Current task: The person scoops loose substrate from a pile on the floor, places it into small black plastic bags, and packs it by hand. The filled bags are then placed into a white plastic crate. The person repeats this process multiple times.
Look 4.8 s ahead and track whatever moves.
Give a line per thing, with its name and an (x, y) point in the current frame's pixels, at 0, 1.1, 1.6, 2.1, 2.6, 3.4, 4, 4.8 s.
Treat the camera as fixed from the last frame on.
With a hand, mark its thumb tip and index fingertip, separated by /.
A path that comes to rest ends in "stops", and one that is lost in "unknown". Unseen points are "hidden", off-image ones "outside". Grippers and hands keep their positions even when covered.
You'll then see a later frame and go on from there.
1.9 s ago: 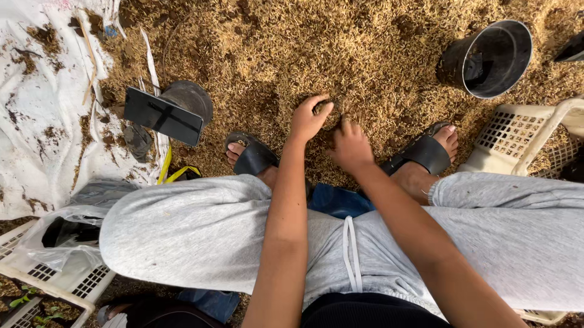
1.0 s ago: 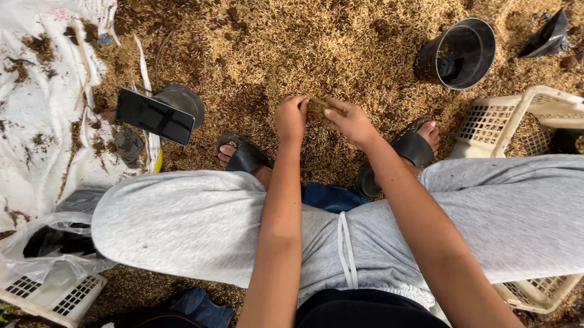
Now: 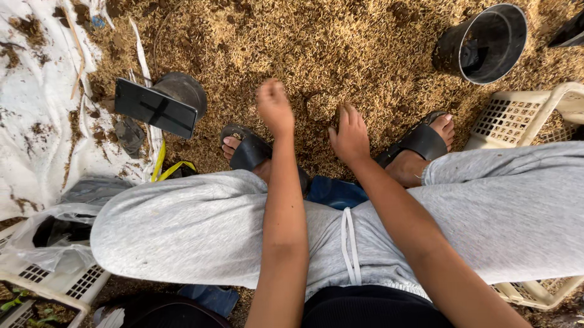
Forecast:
small black plastic planting bag: (315, 108) (319, 112) (316, 102) (312, 107) (312, 109) (306, 118) (311, 122) (314, 106)
left hand: (279, 83)/(274, 82) (310, 85)/(314, 79) (319, 93)/(315, 76) (320, 110)/(295, 100) (301, 103)/(297, 98) (305, 120)/(303, 118) (305, 109)/(305, 119) (314, 98)/(305, 88)
right hand: (328, 126)/(341, 101) (323, 135)/(326, 97) (330, 125)/(308, 96) (342, 136)/(347, 127) (321, 110)/(319, 95) (301, 115)/(296, 88) (311, 117)/(310, 113) (309, 95)/(319, 77)

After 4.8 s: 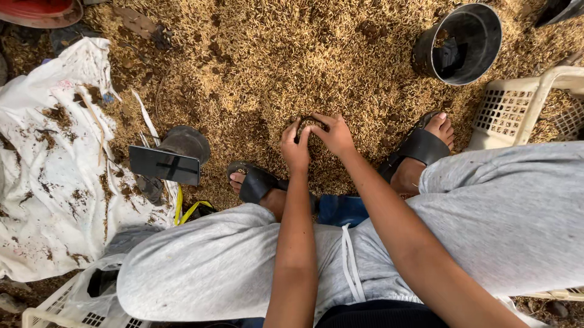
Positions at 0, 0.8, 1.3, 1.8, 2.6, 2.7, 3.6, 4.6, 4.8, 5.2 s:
small black plastic planting bag: (309, 129) (277, 120) outside (547, 181) (540, 183) (541, 183) (556, 184) hidden hidden hidden
left hand: (309, 122)/(299, 114) (239, 124)/(247, 110) (306, 107)/(295, 96) (262, 122)/(252, 110) (235, 130)/(223, 120) (237, 130)/(226, 120) (249, 126)/(239, 116) (264, 126)/(256, 113) (333, 134)/(338, 126) (423, 182)/(417, 181)
right hand: (302, 121)/(309, 102) (284, 101)/(282, 95) outside (567, 170)/(567, 167) (560, 190)/(561, 188) (560, 189)/(563, 188) (516, 173)/(525, 166) unknown

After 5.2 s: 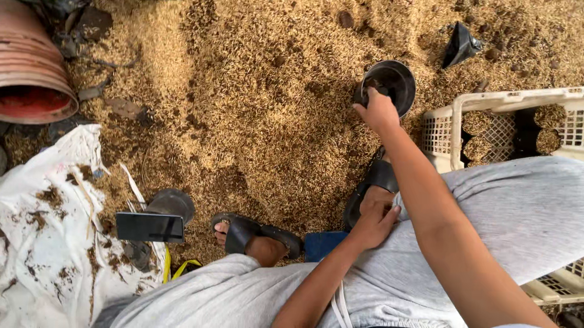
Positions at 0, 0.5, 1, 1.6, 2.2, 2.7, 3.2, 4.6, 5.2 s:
small black plastic planting bag: (374, 88) (362, 89) (331, 120) (296, 121) (289, 118) (297, 113) (331, 110) (282, 157) (274, 160)
black smartphone: (150, 227) (150, 227) (150, 227) (150, 227) (150, 227) (150, 227) (147, 213) (148, 225) (148, 225)
left hand: (396, 209)/(393, 210) (401, 200)/(390, 191) (406, 192)/(395, 175) (397, 193)/(385, 175) (394, 186)/(386, 171) (300, 169)/(297, 166) (156, 195)/(123, 219) (265, 154)/(253, 153) (268, 164)/(264, 157)
right hand: (349, 103)/(370, 85) (359, 89)/(365, 81) (325, 113)/(337, 110) (301, 119)/(302, 120) (296, 117)/(299, 120) (302, 112)/(304, 117) (337, 108)/(338, 111) (285, 150)/(286, 149) (286, 150)/(285, 142)

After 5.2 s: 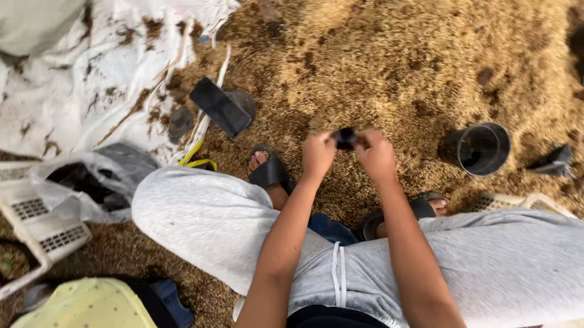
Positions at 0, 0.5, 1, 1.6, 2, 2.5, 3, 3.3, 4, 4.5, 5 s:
small black plastic planting bag: (344, 138) (373, 138) (375, 139) (356, 141) (348, 157) (321, 154) (309, 159) (323, 158) (341, 162) (348, 167) (347, 165)
left hand: (336, 138)/(336, 131) (361, 131)/(364, 119) (361, 135)/(365, 130) (350, 139)/(335, 119) (341, 152)/(339, 151) (312, 157)/(315, 155) (299, 159)/(302, 148) (316, 155)/(320, 143) (337, 168)/(340, 155) (339, 173)/(345, 151) (349, 174)/(353, 151)
right hand: (361, 138)/(366, 131) (392, 142)/(395, 132) (393, 148)/(389, 139) (370, 147)/(376, 137) (355, 144)/(358, 140) (321, 188)/(322, 187) (337, 149)/(353, 114) (331, 180)/(326, 155) (346, 155)/(350, 154) (359, 155)/(365, 152) (353, 171)/(350, 160)

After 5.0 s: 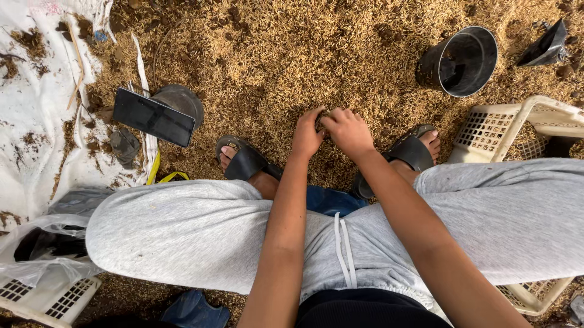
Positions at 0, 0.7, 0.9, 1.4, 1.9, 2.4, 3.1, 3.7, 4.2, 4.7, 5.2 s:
left hand: (328, 130)/(324, 104) (311, 132)/(309, 117) (313, 130)/(304, 126) (312, 128)/(315, 113) (309, 125)/(305, 114) (312, 121)/(306, 106) (311, 122)/(310, 112) (309, 123)/(301, 115) (306, 122)/(298, 112) (311, 108)/(310, 104) (317, 111)/(315, 110)
right hand: (330, 127)/(323, 117) (325, 125)/(331, 124) (346, 120)/(366, 109) (351, 133)/(343, 118) (313, 123)/(316, 109) (325, 145)/(328, 118) (344, 149)/(335, 140) (324, 120)/(322, 107) (332, 123)/(324, 99) (323, 142)/(314, 114) (322, 144)/(317, 120)

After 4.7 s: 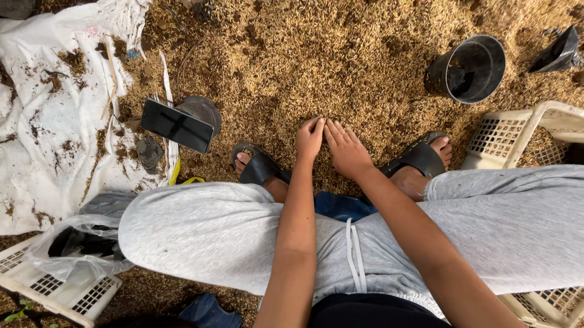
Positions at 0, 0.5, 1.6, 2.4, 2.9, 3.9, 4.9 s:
left hand: (322, 117)/(322, 113) (328, 119)/(327, 118) (325, 133)/(316, 119) (322, 123)/(316, 120) (324, 129)/(321, 144) (330, 130)/(329, 150) (322, 127)/(321, 119)
right hand: (334, 149)/(326, 123) (334, 152)/(328, 128) (333, 135)/(332, 116) (337, 137)/(341, 126) (378, 85)/(374, 79) (326, 135)/(318, 131) (334, 136)/(330, 120)

